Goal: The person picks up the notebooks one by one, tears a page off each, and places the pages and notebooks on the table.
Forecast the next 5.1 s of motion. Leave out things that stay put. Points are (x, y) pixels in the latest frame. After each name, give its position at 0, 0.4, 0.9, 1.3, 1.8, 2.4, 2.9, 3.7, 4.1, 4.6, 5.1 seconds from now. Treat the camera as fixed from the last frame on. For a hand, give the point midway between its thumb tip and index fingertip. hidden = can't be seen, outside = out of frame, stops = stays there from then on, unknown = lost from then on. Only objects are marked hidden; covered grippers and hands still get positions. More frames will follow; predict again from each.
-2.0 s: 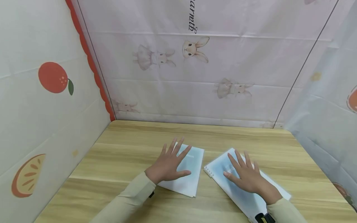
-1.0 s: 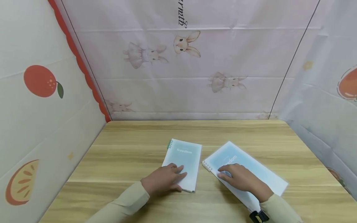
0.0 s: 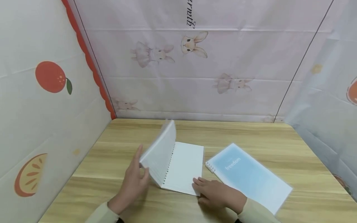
small blue spiral notebook: (175, 164) (169, 171) stops
left hand: (144, 157) (136, 185) (136, 178) (150, 154) (152, 157) (153, 155) (143, 150) (142, 154) (142, 153) stops
right hand: (192, 191) (198, 197) (196, 185) (183, 158) (183, 162) (183, 162) (180, 163) stops

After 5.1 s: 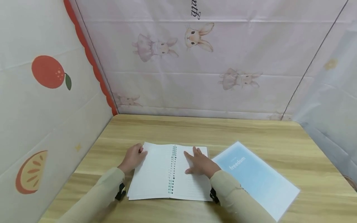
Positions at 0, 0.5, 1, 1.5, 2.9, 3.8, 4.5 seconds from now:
small notebook page: (153, 170) (152, 169) (152, 169) (151, 169) (148, 170) (160, 130) (164, 135)
left hand: (141, 152) (142, 152) (137, 180) (135, 183) (134, 181) (148, 136) (156, 138)

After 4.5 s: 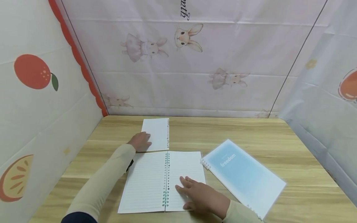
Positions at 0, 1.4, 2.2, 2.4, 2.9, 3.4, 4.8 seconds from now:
large blue spiral notebook: (243, 176) (243, 172) (250, 172) (250, 172) (252, 171) (252, 170) (229, 172)
left hand: (147, 138) (268, 198) unknown

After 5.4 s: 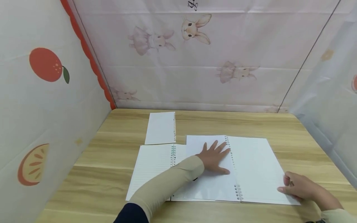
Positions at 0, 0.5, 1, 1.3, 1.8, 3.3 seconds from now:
right hand: (278, 186) (276, 172) (266, 145) (264, 144) (265, 141) (265, 150)

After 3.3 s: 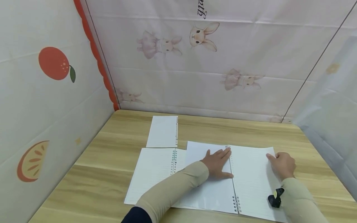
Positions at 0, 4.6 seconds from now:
left hand: (230, 163) (200, 202)

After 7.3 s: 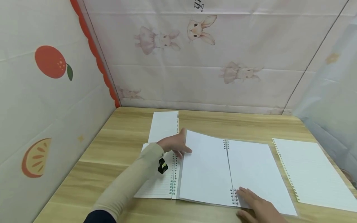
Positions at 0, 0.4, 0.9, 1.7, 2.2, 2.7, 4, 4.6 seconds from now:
large blue spiral notebook: (230, 172) (228, 171) (252, 164) (251, 173) stops
left hand: (186, 140) (197, 124) (239, 158) (234, 210) (235, 210) (193, 174) (147, 149) (145, 144)
right hand: (233, 203) (234, 189) (276, 168) (270, 197) (268, 205) (262, 195) (195, 215) (193, 215)

